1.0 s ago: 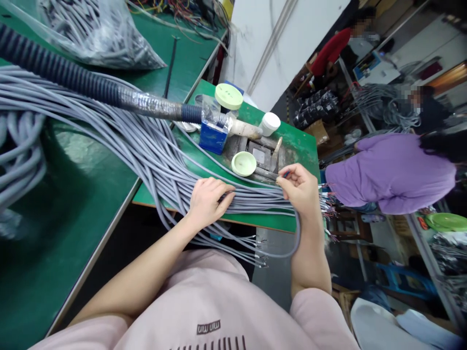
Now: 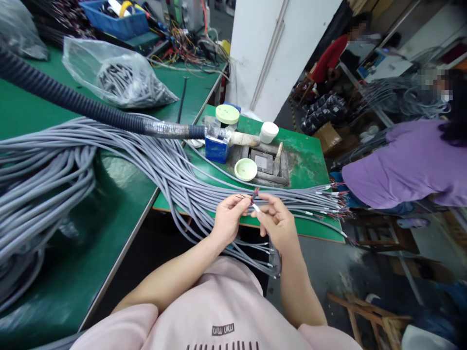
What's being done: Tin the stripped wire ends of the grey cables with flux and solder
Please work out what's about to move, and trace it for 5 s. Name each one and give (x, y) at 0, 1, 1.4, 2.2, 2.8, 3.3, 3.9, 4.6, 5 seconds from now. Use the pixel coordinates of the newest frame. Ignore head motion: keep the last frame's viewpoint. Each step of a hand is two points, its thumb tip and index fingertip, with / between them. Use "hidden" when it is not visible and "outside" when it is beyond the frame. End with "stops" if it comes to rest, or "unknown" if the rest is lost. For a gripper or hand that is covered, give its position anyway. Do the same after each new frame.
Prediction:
grey cable with stripped wire ends: (278, 262) (259, 260) (250, 262) (253, 260) (251, 255) (255, 256) (256, 234) (258, 241) (264, 252)
left hand: (250, 200)/(249, 201) (263, 221)/(265, 234) (265, 232)/(269, 244) (267, 234)/(262, 241) (259, 229)/(261, 235) (262, 231)/(258, 234) (267, 230)/(257, 233) (263, 221)/(252, 223) (253, 209)/(252, 213)
right hand: (257, 213)/(258, 198) (263, 212)/(260, 207) (251, 203)/(256, 216) (264, 214)/(264, 222) (262, 211)/(257, 216) (274, 211)/(269, 212) (270, 219)/(270, 217) (270, 219)/(268, 220) (272, 222)/(265, 215)

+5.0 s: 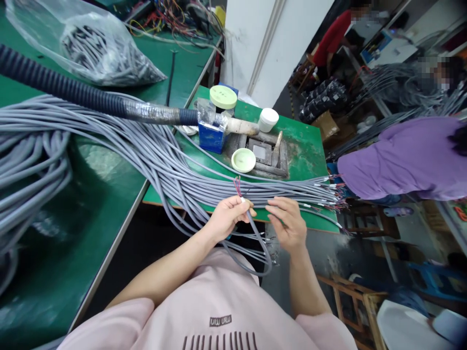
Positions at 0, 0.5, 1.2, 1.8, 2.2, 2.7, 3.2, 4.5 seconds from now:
grey cable with stripped wire ends: (263, 247) (275, 253) (303, 179) (292, 181) (291, 180) (313, 154) (300, 153) (255, 253)
left hand: (252, 203)/(250, 207) (248, 198)/(250, 205) (203, 170)/(206, 174) (210, 173)/(211, 176) (210, 173)/(212, 176) (210, 173)/(211, 176) (210, 174)/(211, 176) (254, 211)/(249, 223)
right hand: (271, 216)/(265, 209) (256, 221)/(248, 211) (259, 149)/(254, 148) (251, 149)/(247, 150) (250, 147)/(247, 148) (283, 130)/(278, 135) (274, 130)/(270, 135) (261, 244)/(247, 242)

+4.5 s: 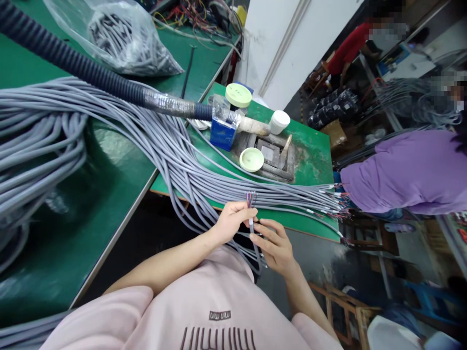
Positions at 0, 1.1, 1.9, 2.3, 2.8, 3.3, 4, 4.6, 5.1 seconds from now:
grey cable with stripped wire ends: (257, 252) (266, 260) (267, 260) (263, 257) (262, 257) (262, 256) (265, 266) (277, 262) hidden
grey cable with stripped wire ends: (318, 220) (318, 220) (318, 220) (318, 220) (318, 220) (318, 220) (318, 220) (326, 228) (276, 224)
left hand: (259, 210)/(253, 222) (262, 207)/(251, 214) (260, 205)/(252, 216) (261, 205)/(250, 212) (260, 204)/(250, 212) (261, 204)/(250, 213) (266, 217)/(269, 210) (273, 220)/(271, 218) (268, 216)/(268, 211)
right hand: (262, 243)/(250, 240) (256, 232)/(253, 242) (259, 230)/(252, 238) (261, 227)/(253, 239) (261, 227)/(254, 240) (260, 227)/(252, 239) (281, 266)/(284, 282) (317, 226)/(304, 218) (275, 239)/(264, 234)

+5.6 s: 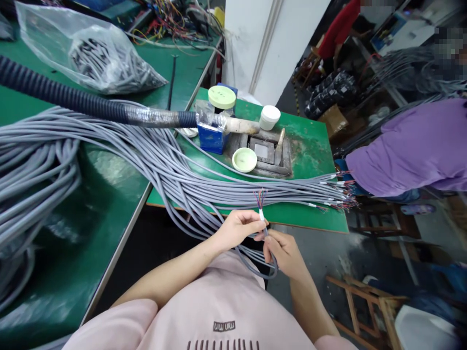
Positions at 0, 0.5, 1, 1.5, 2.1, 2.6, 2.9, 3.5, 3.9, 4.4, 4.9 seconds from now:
grey cable with stripped wire ends: (274, 259) (266, 250) (257, 227) (255, 224) (255, 223) (257, 223) (274, 261) (272, 260) (278, 257) (295, 206) (293, 204)
left hand: (268, 222)/(265, 227) (255, 203)/(250, 198) (253, 208)/(253, 203) (251, 203)/(248, 196) (252, 201)/(248, 196) (250, 198)/(244, 200) (257, 217)/(259, 217) (258, 214)/(256, 214) (235, 195)/(234, 197) (238, 194)/(237, 196) (237, 194)/(238, 196)
right hand: (264, 237)/(255, 244) (257, 227)/(250, 237) (254, 228)/(248, 239) (254, 227)/(247, 237) (254, 226)/(248, 237) (254, 225)/(246, 232) (262, 217)/(248, 215) (262, 215)/(258, 217) (258, 202)/(260, 211) (252, 158)/(257, 166) (247, 160)/(249, 165)

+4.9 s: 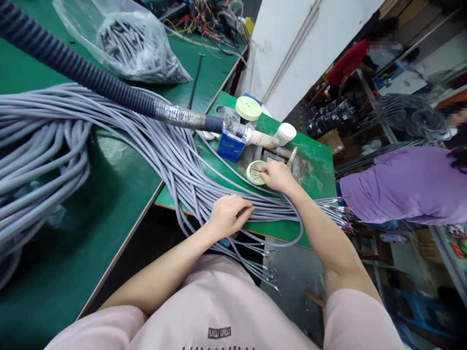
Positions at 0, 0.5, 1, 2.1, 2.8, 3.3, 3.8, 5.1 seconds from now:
grey cable with stripped wire ends: (301, 224) (314, 213) (307, 208) (300, 225) (310, 211) (304, 207) (306, 207) (281, 271)
left hand: (253, 208)/(252, 210) (252, 208)/(251, 210) (251, 208)/(251, 210) (252, 208)/(250, 210) (251, 208)/(250, 210) (251, 208)/(251, 210) (251, 208)/(251, 210) (275, 232)/(279, 233)
right hand: (262, 173)/(261, 178) (284, 165)/(285, 171) (284, 167)/(283, 170) (264, 173)/(265, 177) (285, 165)/(286, 170) (283, 167)/(283, 169) (284, 166)/(285, 171) (278, 233)/(273, 219)

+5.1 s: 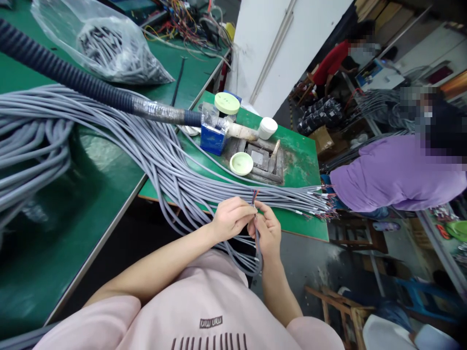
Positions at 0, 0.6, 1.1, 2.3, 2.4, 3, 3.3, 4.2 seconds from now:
grey cable with stripped wire ends: (258, 249) (250, 252) (246, 258) (245, 253) (245, 253) (244, 255) (243, 253) (236, 243)
left hand: (251, 213)/(256, 214) (260, 223)/(260, 231) (264, 231)/(261, 242) (257, 223)/(256, 235) (256, 223)/(256, 234) (259, 231)/(257, 242) (254, 226)/(255, 238) (237, 205)/(241, 215)
right hand: (255, 215)/(252, 204) (261, 215)/(254, 211) (260, 210)/(254, 217) (264, 209)/(260, 216) (260, 210)/(256, 215) (263, 198)/(266, 212) (264, 202)/(260, 207) (247, 226)/(242, 217)

